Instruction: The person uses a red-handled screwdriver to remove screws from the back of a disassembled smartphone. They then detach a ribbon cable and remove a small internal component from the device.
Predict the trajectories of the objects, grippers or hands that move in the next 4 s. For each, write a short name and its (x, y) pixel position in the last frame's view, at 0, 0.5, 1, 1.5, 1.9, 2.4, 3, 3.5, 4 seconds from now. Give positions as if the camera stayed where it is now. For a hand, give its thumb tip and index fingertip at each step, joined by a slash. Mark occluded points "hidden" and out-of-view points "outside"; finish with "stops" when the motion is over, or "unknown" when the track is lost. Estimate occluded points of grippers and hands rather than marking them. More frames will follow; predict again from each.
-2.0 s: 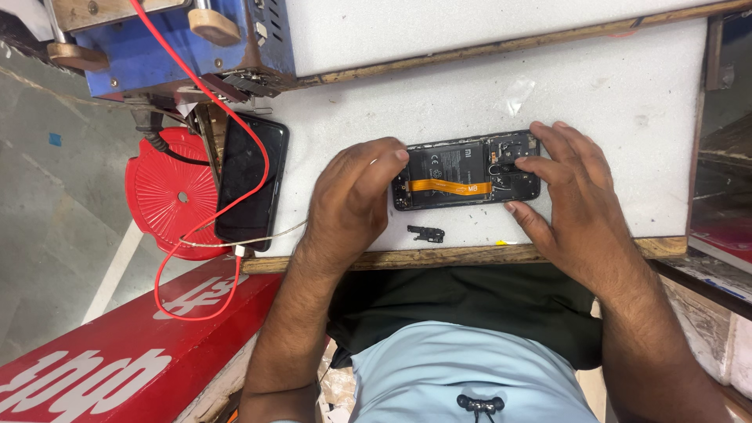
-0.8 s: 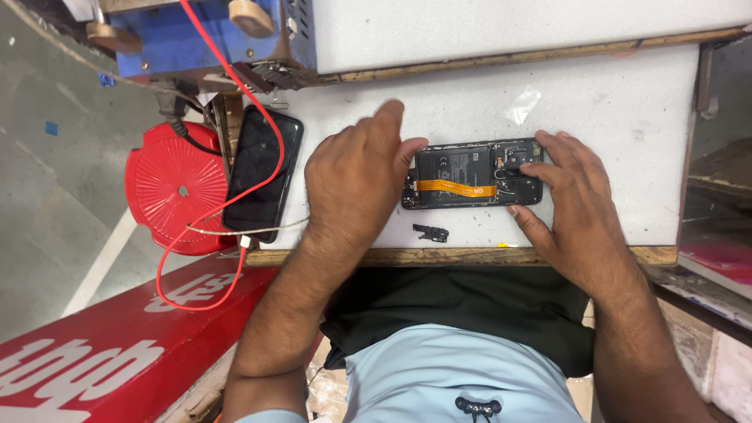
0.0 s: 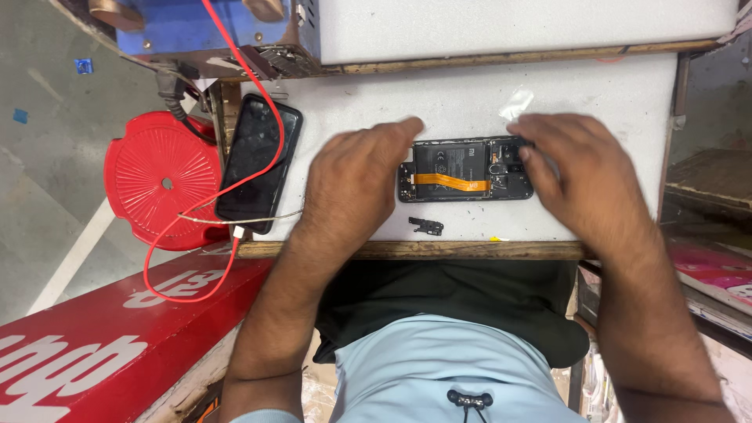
red-handled screwdriver: hidden hidden (390, 137) (391, 143) (394, 155) (421, 156) (406, 190) (390, 146) (405, 145)
left hand: (402, 155)/(410, 120) (405, 149)/(404, 117) (411, 144)/(395, 112) (405, 152)/(390, 115) (395, 163)/(396, 142) (402, 160)/(402, 153) (411, 194)/(418, 171) (412, 149)/(385, 112) (419, 153)/(412, 124)
right hand: (519, 154)/(516, 126) (525, 139)/(511, 130) (532, 139)/(514, 133) (532, 142)/(515, 137) (523, 142)/(512, 133) (528, 137)/(510, 129) (523, 140)/(506, 131) (513, 143)/(504, 129) (516, 149)/(508, 138)

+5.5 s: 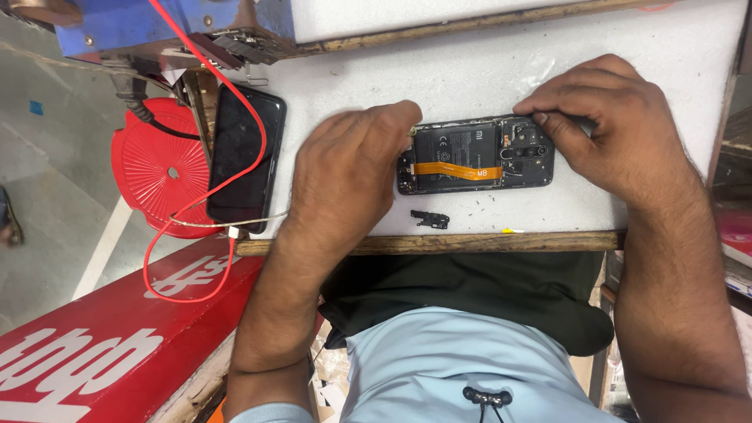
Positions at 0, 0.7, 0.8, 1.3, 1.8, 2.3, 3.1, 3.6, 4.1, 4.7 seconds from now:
red-handled screwdriver: hidden (388, 119) (388, 122) (386, 132) (385, 134) (351, 154) (421, 105) (432, 166) (355, 164) (391, 130)
left hand: (412, 132)/(405, 107) (414, 127)/(386, 94) (405, 134)/(407, 107) (408, 134)/(386, 106) (413, 136)/(386, 110) (382, 145)/(325, 124) (401, 135)/(396, 129) (435, 202)/(430, 197) (393, 182)/(386, 148) (403, 176)/(397, 136)

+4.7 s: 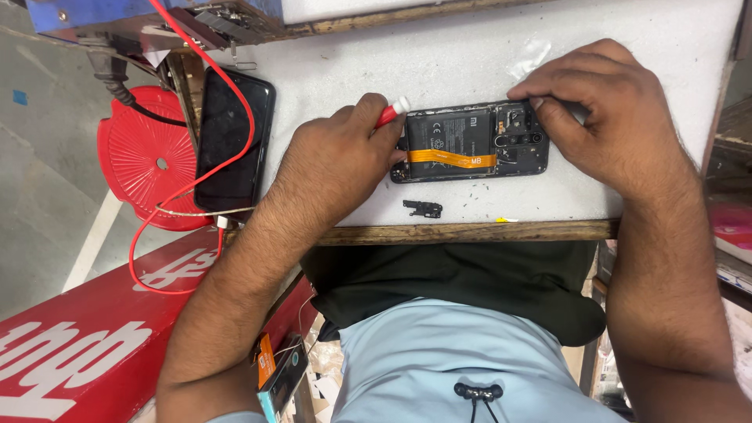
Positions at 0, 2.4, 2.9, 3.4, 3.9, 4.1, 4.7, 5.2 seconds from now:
opened black smartphone: (469, 142) (469, 142) (469, 142) (467, 144) (465, 145) (467, 134) (469, 116) (481, 120)
red-handled screwdriver: (387, 115) (358, 117) (363, 118) (373, 198) (321, 167) (344, 141) (382, 150) (411, 147)
left hand: (398, 163)/(393, 121) (403, 196)/(386, 100) (404, 192)/(387, 107) (409, 223)/(399, 190) (343, 181)/(353, 146) (382, 178)/(369, 121) (431, 204)/(396, 157) (409, 192)/(404, 158)

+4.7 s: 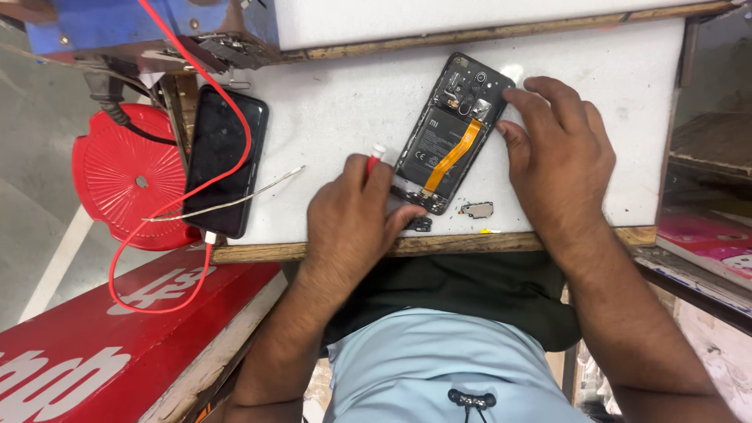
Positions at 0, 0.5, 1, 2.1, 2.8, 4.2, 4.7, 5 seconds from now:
red-handled screwdriver: (372, 165) (353, 153) stops
small circuit board: (425, 197) (425, 197) (425, 197) (425, 197) (425, 197) (458, 201) (473, 198) (483, 194)
orange ribbon cable: (454, 155) (454, 155) (454, 155) (467, 150) (463, 157) (473, 152) (488, 131) (497, 128)
left hand: (420, 216)/(385, 172) (398, 205)/(394, 173) (410, 207)/(406, 175) (433, 201)/(437, 185) (418, 205)/(428, 191) (426, 203)/(442, 193) (437, 203)/(448, 197) (436, 203)/(449, 197)
right hand: (495, 125)/(507, 90) (422, 198)/(431, 184) (440, 202)/(439, 186) (455, 174)/(433, 157) (449, 205)/(444, 192) (444, 203)/(444, 182) (464, 192)/(452, 172) (468, 163)/(465, 138)

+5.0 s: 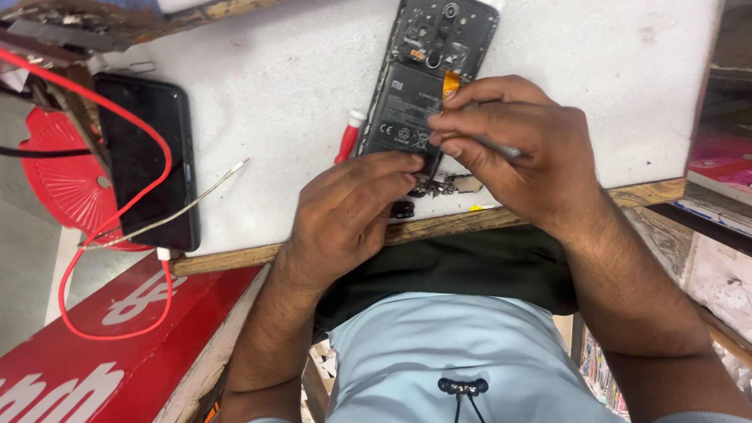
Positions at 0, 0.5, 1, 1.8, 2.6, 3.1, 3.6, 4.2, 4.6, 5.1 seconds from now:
small circuit board: (435, 186) (340, 157) (400, 154) (407, 164) (407, 162) (405, 166) (394, 178) (401, 183) (411, 184) (411, 183)
orange ribbon cable: (451, 86) (453, 104) (449, 110) (446, 105) stops
left hand: (395, 185)/(406, 180) (312, 160)/(320, 160) (377, 170)/(381, 165) (386, 177)/(385, 171) (390, 176)/(388, 170) (389, 179)/(384, 175) (372, 194)/(376, 190) (390, 200)/(386, 182) (389, 187)/(403, 166) (390, 183)/(406, 161)
right hand: (421, 136)/(414, 104) (431, 116)/(436, 59) (460, 129)/(452, 104) (414, 96)/(428, 80) (452, 129)/(451, 105) (445, 131)/(443, 106) (454, 139)/(448, 135) (445, 146)/(426, 146) (444, 146)/(424, 142) (442, 146)/(420, 143)

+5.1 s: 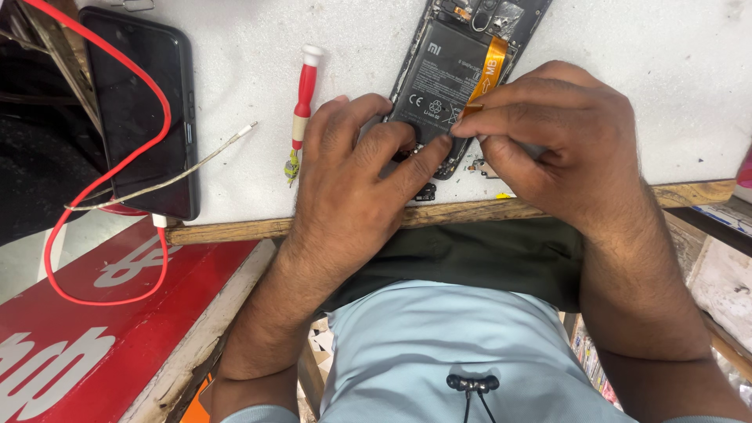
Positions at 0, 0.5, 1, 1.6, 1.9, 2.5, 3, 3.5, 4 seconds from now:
small circuit board: (444, 165) (440, 163) (442, 163) (440, 160) (439, 158) (436, 127) (434, 131) (434, 130) (436, 136)
left hand: (419, 162)/(441, 140) (411, 160)/(430, 136) (414, 164)/(427, 147) (405, 160)/(425, 134) (412, 157)/(425, 132) (398, 177)/(412, 159) (399, 171)/(411, 145) (407, 176)/(412, 155) (368, 144)/(366, 96)
right hand: (483, 125)/(460, 120) (447, 102)/(413, 95) (462, 125)/(444, 120) (456, 186)/(446, 141) (453, 170)/(452, 140) (452, 144)/(460, 123) (410, 130)/(407, 96) (425, 133)/(424, 103) (432, 154)/(434, 117)

